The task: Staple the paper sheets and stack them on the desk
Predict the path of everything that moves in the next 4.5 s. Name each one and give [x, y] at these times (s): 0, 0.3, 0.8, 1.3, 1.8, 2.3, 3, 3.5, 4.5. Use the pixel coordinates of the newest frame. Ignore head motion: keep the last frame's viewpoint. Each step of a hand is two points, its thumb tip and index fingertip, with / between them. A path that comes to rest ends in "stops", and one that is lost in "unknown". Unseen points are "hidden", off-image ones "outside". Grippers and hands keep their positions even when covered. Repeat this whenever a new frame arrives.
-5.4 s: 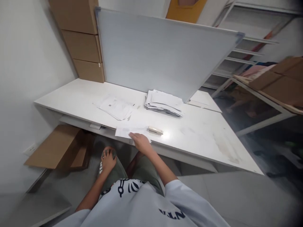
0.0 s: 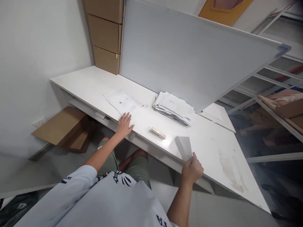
white printed paper sheets: [185, 148] [193, 138] [139, 120] [131, 120] [129, 126] [131, 130] [133, 132] [135, 133] [140, 129]
left hand: [132, 124]/[132, 117] [133, 123]/[133, 124] [136, 140]/[140, 136] [130, 126]/[128, 131] [128, 133]/[126, 137] [115, 122]/[116, 123] [111, 114]/[110, 115] [120, 119]/[116, 125] [140, 136]/[147, 132]
right hand: [192, 158]/[192, 153] [200, 155]/[209, 151] [145, 123]/[141, 117] [133, 132]/[132, 126] [142, 137]/[143, 138] [140, 143]/[143, 142] [147, 144]/[148, 143] [151, 141]/[153, 139] [155, 142]/[157, 138]

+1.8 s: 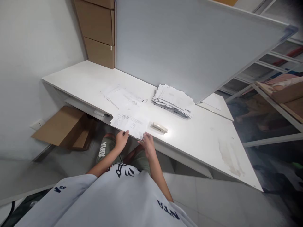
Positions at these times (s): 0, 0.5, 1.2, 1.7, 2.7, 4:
cream stapler: [160, 127] [160, 127] [160, 127] [160, 127] [160, 127] [154, 121]
white printed paper sheets: [130, 123] [133, 126] [134, 129] [136, 129] [141, 125] [140, 115]
left hand: [129, 130]/[128, 134] [116, 120]/[117, 120] [110, 111]/[110, 113] [120, 116]/[116, 123] [142, 132]/[148, 127] [141, 115]/[147, 111]
right hand: [144, 133]/[145, 134] [142, 138]/[145, 137] [149, 140]/[150, 138] [153, 137]/[155, 134] [157, 137]/[158, 132] [154, 122]/[153, 120]

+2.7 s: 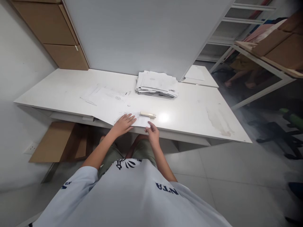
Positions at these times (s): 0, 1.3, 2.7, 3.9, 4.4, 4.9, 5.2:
cream stapler: [148, 115] [141, 112] [148, 106] stops
white printed paper sheets: [129, 120] [124, 111] [111, 112] [111, 109] stops
left hand: [132, 126]/[136, 120] [126, 110]/[131, 105] [107, 104]/[102, 98] [106, 100]/[100, 97] [105, 99]/[100, 95] [105, 99]/[100, 100] [103, 102]/[105, 102]
right hand: [146, 126]/[147, 122] [141, 113]/[140, 112] [148, 106]/[149, 106] stops

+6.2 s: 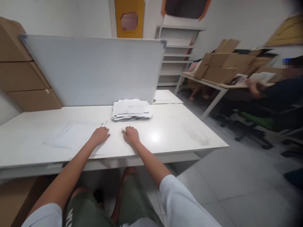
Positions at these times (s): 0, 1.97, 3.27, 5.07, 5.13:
white printed paper sheets: [90, 139] [97, 141] [113, 142] [90, 138] [90, 138]
left hand: [109, 134]/[110, 132] [114, 129]/[112, 132] [124, 126]/[120, 129] unknown
right hand: [125, 133]/[127, 132] [132, 129]/[131, 133] [128, 127]/[129, 128] [131, 119]/[132, 119] [134, 118]/[134, 117]

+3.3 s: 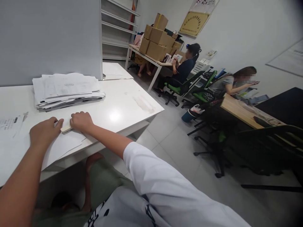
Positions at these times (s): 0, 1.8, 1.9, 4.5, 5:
cream stapler: [68, 128] [69, 130] [66, 128] [77, 143] [77, 143]
white printed paper sheets: [54, 145] outside stops
plain white paper sheets: hidden hidden hidden [44, 151] [38, 148]
right hand: [70, 120]/[73, 120] [70, 109]/[72, 108] [74, 106]/[76, 104] unknown

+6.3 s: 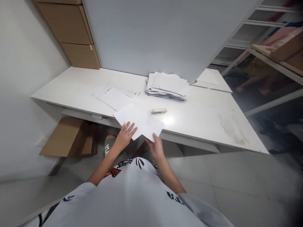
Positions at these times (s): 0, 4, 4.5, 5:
plain white paper sheets: [140, 120] [132, 108] stops

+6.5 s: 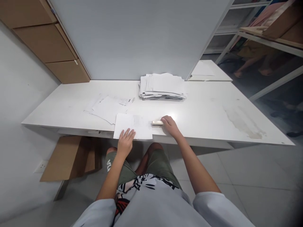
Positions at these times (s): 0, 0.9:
left hand: [130, 139]/[137, 133] [144, 136]/[148, 126]

